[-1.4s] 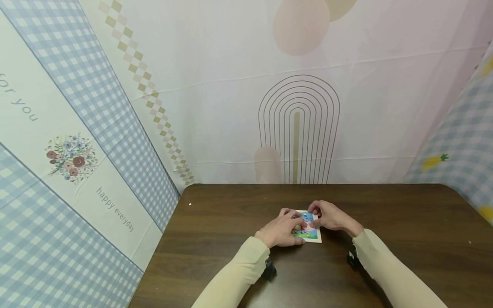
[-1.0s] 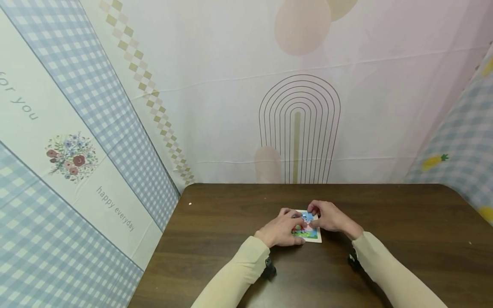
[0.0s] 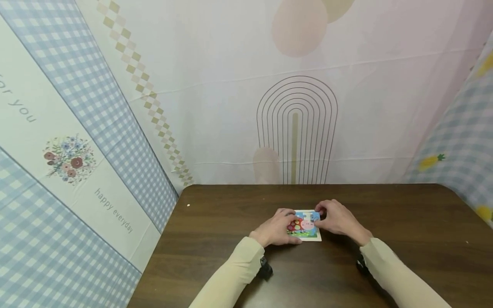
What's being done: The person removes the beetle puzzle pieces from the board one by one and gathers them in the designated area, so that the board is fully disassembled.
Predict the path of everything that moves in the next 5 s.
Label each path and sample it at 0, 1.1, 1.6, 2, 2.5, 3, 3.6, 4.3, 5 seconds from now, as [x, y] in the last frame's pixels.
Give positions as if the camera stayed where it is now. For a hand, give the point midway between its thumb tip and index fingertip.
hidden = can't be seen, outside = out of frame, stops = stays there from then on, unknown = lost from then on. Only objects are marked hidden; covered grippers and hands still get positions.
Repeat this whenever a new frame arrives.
blue sky corner puzzle piece: [315, 216] [356, 212] stops
right hand: [316, 219] [358, 214] [360, 215] [358, 212] [327, 223] [312, 223] stops

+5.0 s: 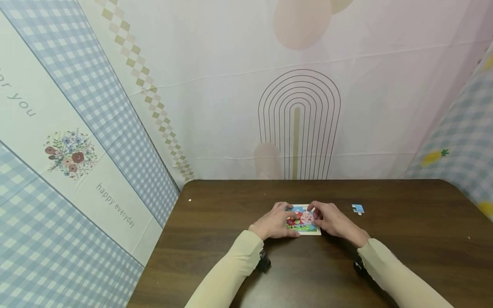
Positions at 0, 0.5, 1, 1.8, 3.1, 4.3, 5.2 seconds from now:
pink beetle face puzzle piece: [309, 217] [309, 217] [309, 217] [327, 220] [362, 223] stops
left hand: [301, 227] [301, 226] [298, 222] [295, 220] stops
right hand: [311, 218] [311, 218] [312, 219] [329, 222] [366, 223] [328, 226] [313, 228]

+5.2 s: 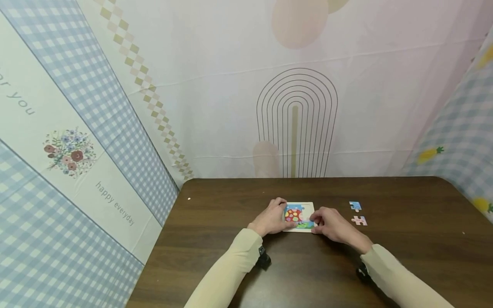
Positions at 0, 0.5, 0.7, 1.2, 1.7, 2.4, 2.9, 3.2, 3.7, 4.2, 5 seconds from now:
blue and green corner puzzle piece: [310, 225] [310, 225] [309, 225] [308, 225] [307, 228] [317, 229] [342, 231] [355, 234] [365, 236] stops
right hand: [312, 226] [312, 227] [312, 226] [310, 226] [310, 230] [320, 232] [344, 234] [357, 235] [368, 237] [370, 238] [349, 224]

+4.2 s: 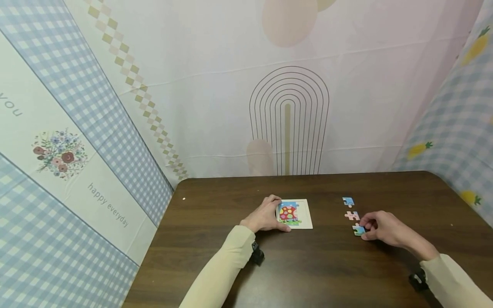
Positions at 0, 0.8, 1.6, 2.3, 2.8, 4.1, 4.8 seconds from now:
blue sky edge puzzle piece: [291, 204] [291, 204] [291, 204] [292, 203] [292, 202] [295, 201] [324, 200]
right hand: [363, 232] [342, 218] [302, 206] [301, 205] [299, 204] [302, 202] [331, 202]

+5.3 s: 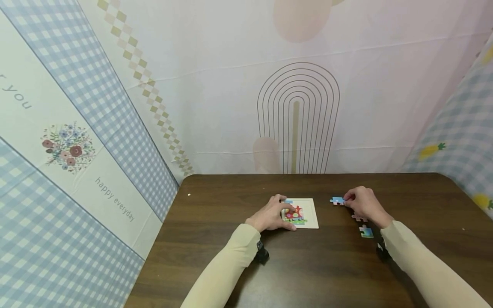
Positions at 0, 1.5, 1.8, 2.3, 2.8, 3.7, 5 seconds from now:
red spotted center puzzle piece: [298, 211] [298, 211] [298, 211] [298, 211] [300, 206] [302, 209] [342, 216]
right hand: [346, 202] [317, 200] [306, 211] [302, 214] [303, 209] [304, 212] [344, 218]

